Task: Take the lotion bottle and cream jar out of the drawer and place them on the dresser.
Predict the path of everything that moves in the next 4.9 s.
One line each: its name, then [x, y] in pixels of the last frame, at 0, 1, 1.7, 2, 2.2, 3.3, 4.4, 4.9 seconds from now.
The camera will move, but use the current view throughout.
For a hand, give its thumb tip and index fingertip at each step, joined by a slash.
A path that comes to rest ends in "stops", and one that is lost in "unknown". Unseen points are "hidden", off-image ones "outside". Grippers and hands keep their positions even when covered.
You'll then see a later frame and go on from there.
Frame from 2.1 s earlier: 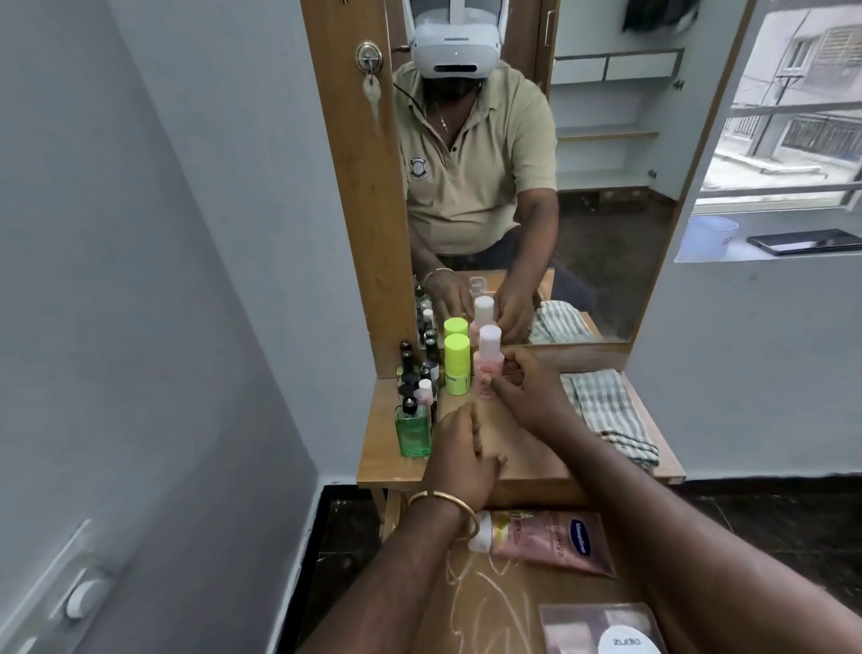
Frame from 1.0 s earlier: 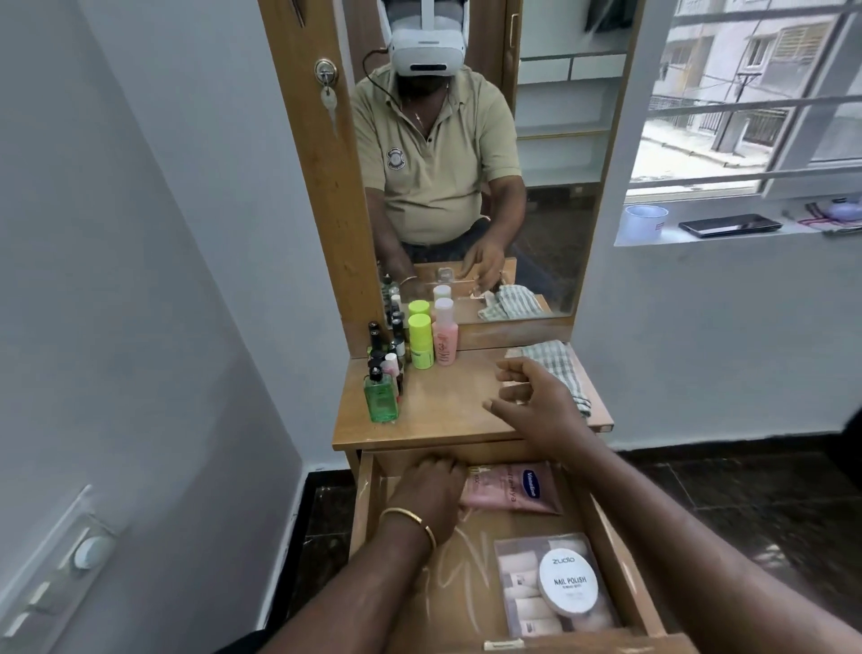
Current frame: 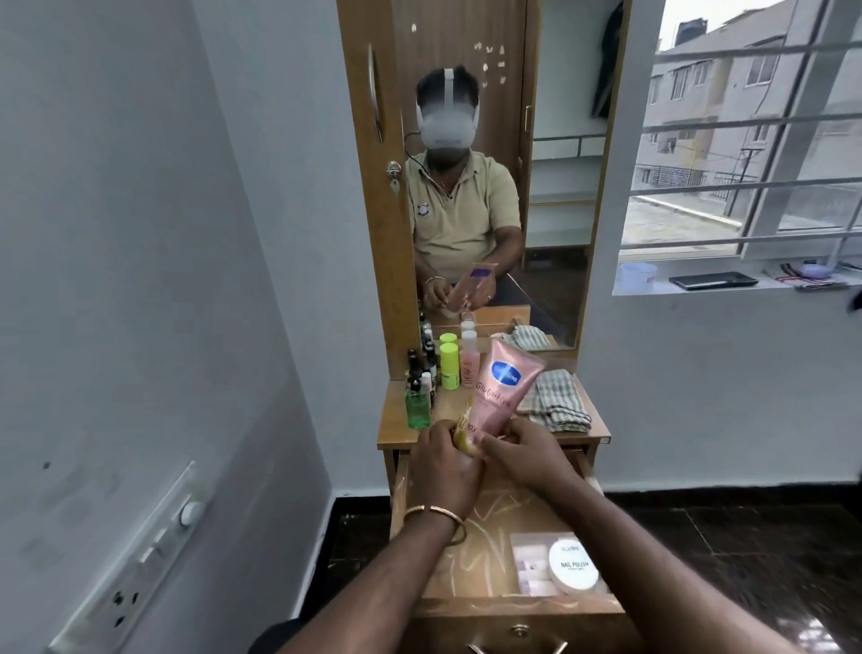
pink Vaseline lotion tube: [497, 392] [460, 356] stops
round white jar: [574, 565] [574, 565] [574, 565] [574, 565] [574, 565] [472, 413] [455, 414] [455, 414]
left hand: [483, 443]/[458, 429] [468, 408]/[463, 380] [471, 408]/[464, 382] [485, 416]/[470, 381] [487, 446]/[482, 421] [448, 451]/[444, 423] [487, 474]/[465, 437] [520, 526]/[510, 501]
right hand: [478, 437]/[485, 444] [459, 395]/[466, 371] [459, 398]/[471, 371] [473, 399]/[485, 373] [498, 456]/[500, 432] [456, 429]/[477, 396] [486, 444]/[500, 417] [540, 537]/[533, 498]

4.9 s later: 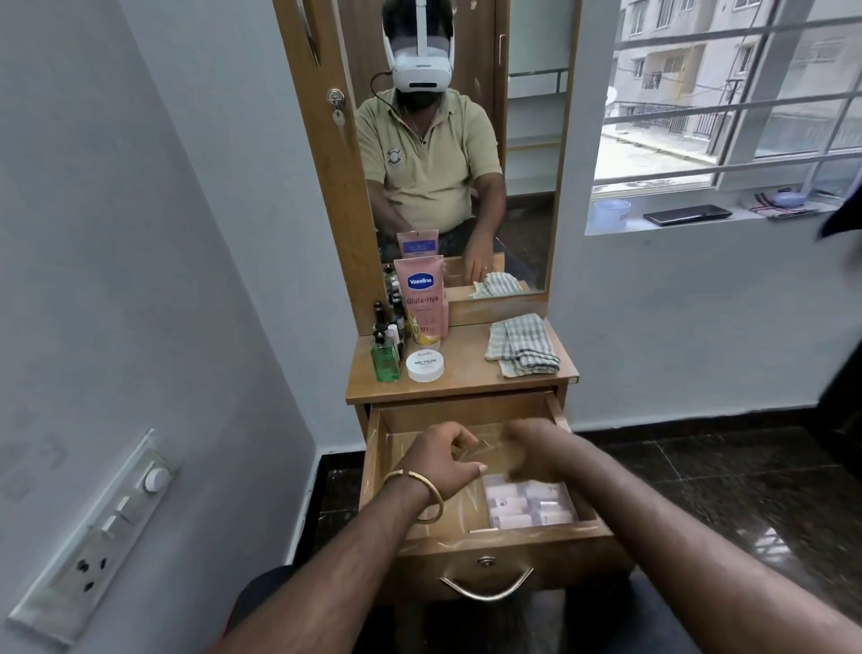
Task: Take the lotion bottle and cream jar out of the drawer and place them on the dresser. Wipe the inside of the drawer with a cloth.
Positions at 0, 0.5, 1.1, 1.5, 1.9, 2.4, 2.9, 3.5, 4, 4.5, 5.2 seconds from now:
clear plastic cosmetics box: [528, 503] [527, 504] [524, 490] [500, 384] [484, 344] [475, 344] [475, 345] [475, 344] [471, 352] stops
green and white checked cloth: [523, 344] [523, 344] [523, 344] [523, 344] [523, 344] [523, 344] [522, 341] [537, 327] [512, 377] [450, 461] [473, 427]
left hand: [486, 466]/[477, 443] [482, 486]/[477, 462] [475, 479]/[466, 459] [460, 396]/[437, 390] [468, 378]/[457, 353] [463, 390]/[464, 383] [465, 386]/[476, 374] [469, 381]/[479, 371] [487, 368]/[479, 345] [464, 440]/[444, 424] [455, 420]/[441, 404]
right hand: [508, 475]/[502, 439] [500, 499]/[511, 471] [519, 464]/[517, 452] [512, 366]/[516, 373] [497, 330]/[508, 338] [487, 331]/[507, 344] [521, 321]/[535, 313] [551, 310]/[558, 309] [524, 360]/[519, 357] [433, 471]/[462, 430] [476, 411]/[464, 405]

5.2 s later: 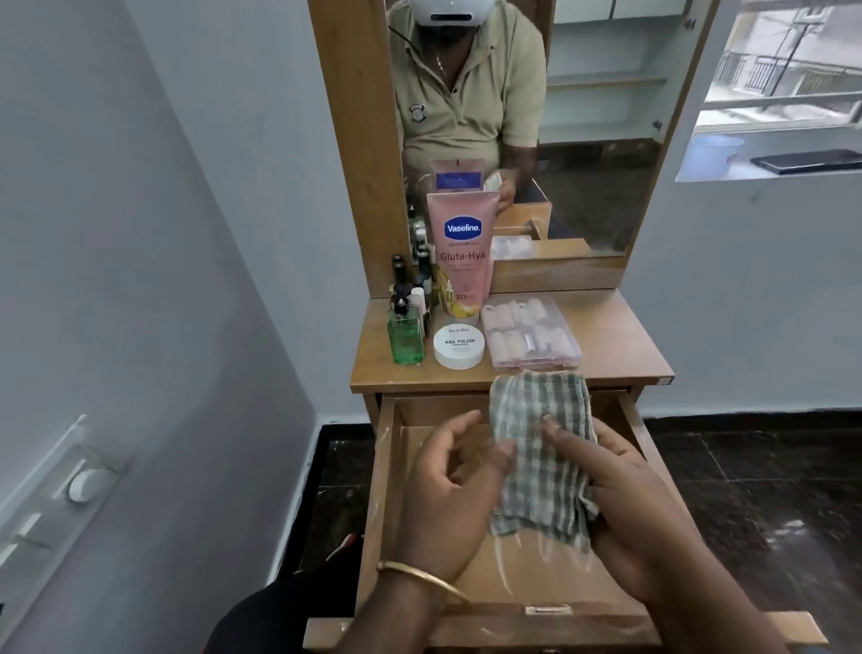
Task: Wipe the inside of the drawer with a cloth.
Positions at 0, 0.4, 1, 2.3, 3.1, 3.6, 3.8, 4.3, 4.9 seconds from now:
green and white checked cloth: [541, 456] [534, 462] [520, 481] [363, 456] [369, 435] [371, 525] [374, 460] [380, 515] [362, 590]
left hand: [513, 442]/[490, 413] [520, 450]/[518, 426] [471, 426]/[519, 429] [319, 419]/[360, 423] [327, 430]/[375, 436] [313, 429]/[366, 429] [314, 440]/[375, 433] [316, 443]/[369, 428] [311, 441]/[367, 428]
right hand: [547, 432]/[527, 419] [545, 424]/[530, 406] [502, 462]/[515, 416] [388, 468]/[366, 453] [413, 447]/[363, 413] [407, 522]/[349, 500] [416, 471]/[362, 438] [401, 508]/[365, 500] [390, 563]/[345, 570]

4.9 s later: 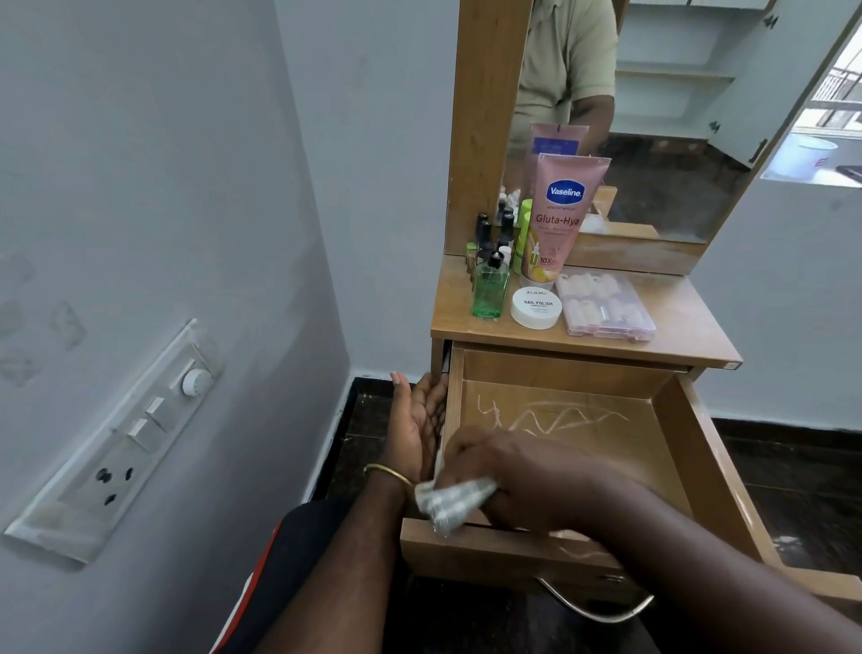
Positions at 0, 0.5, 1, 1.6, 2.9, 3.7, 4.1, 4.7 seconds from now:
green and white checked cloth: [453, 502] [454, 383] [444, 389] [464, 428] [468, 516] [502, 540] [446, 553] [539, 572]
left hand: [398, 373]/[435, 373] [409, 370]/[460, 377] [441, 375]/[475, 392] [402, 366]/[446, 382] [387, 390]/[445, 413] [391, 410]/[449, 417] [395, 408]/[431, 413] [530, 426]/[501, 384]
right hand: [474, 484]/[433, 484] [469, 390]/[450, 373] [460, 397]/[445, 378] [486, 429]/[466, 430] [489, 510]/[459, 512] [511, 531]/[490, 532] [471, 520]/[412, 523] [552, 560]/[507, 548]

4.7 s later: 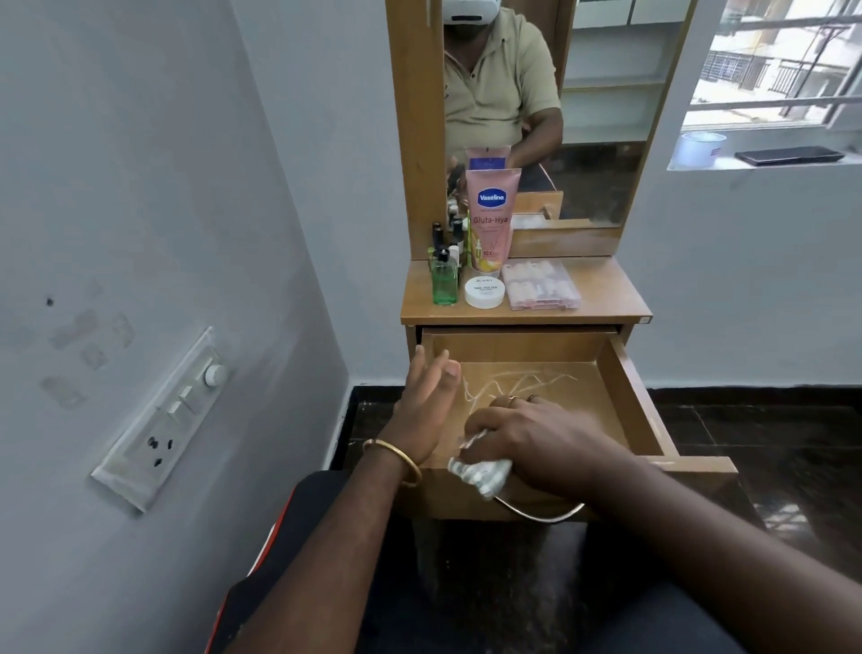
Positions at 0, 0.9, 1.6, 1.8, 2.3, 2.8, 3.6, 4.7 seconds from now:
green and white checked cloth: [482, 473] [631, 472] [705, 477] [702, 479] [676, 474] [703, 457] [560, 435] [424, 392]
left hand: [458, 360]/[451, 347] [478, 371]/[467, 357] [482, 371]/[470, 356] [480, 371]/[470, 356] [482, 378]/[469, 358] [472, 368]/[461, 357] [338, 349]/[395, 351] [336, 356]/[388, 357]
right hand: [491, 463]/[458, 460] [647, 464]/[598, 460] [719, 474]/[667, 463] [709, 480]/[664, 464] [692, 468]/[650, 464] [712, 458]/[673, 442] [570, 437]/[538, 425] [434, 380]/[415, 380]

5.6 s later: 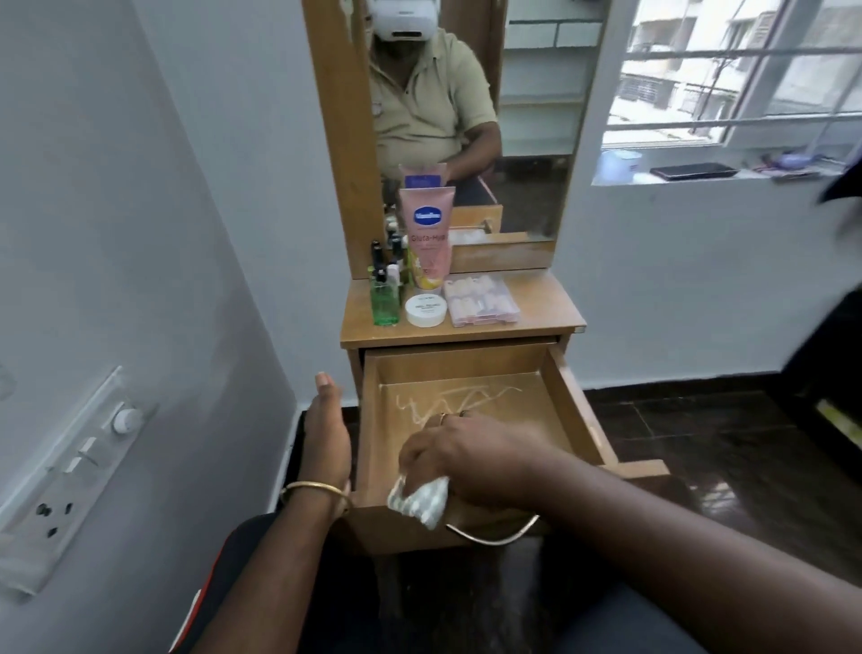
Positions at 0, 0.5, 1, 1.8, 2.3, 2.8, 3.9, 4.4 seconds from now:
green and white checked cloth: [420, 500] [692, 447] [601, 436] [625, 447] [593, 400] [574, 377] [571, 382] [557, 357]
left hand: [320, 372]/[344, 374] [424, 373]/[424, 398] [465, 397]/[440, 394] [450, 385]/[436, 393] [427, 378]/[430, 386] [412, 374]/[423, 384] stops
right hand: [442, 479]/[407, 487] [729, 452]/[674, 441] [607, 440]/[584, 424] [623, 451]/[607, 445] [595, 406]/[578, 391] [583, 389]/[558, 361] [592, 394]/[556, 353] [572, 362]/[559, 348]

